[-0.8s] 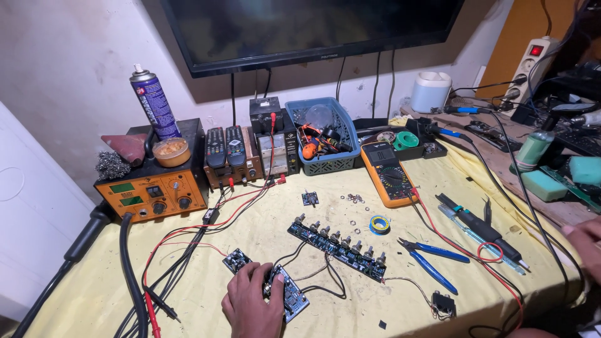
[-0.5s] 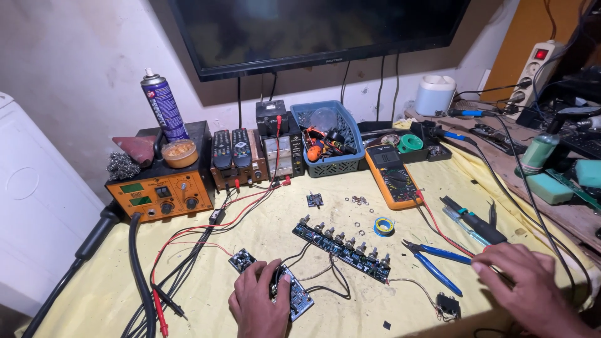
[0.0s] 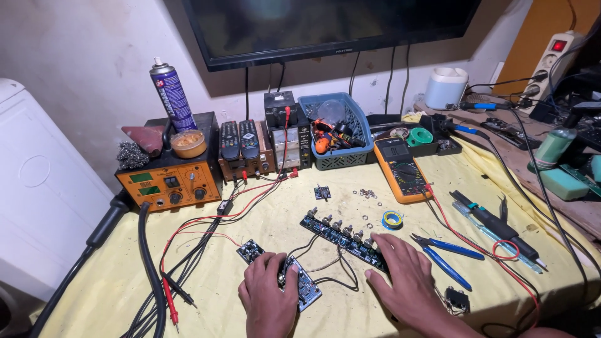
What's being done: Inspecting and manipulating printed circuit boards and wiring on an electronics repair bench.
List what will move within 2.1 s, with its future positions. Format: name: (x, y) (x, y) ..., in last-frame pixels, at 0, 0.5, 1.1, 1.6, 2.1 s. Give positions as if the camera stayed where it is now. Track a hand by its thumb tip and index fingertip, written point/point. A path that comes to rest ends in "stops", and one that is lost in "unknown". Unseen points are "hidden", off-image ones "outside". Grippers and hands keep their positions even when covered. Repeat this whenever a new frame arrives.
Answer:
small black circuit board with thin red wire: (250, 251) (250, 251) (250, 251) (250, 251) (259, 229)
left hand: (293, 266)/(287, 258) (292, 266)/(287, 256) (309, 243)/(306, 235) (306, 235)/(312, 233) (270, 227)/(269, 230)
right hand: (371, 272)/(372, 238) (363, 264)/(372, 234) (365, 263)/(373, 235) stops

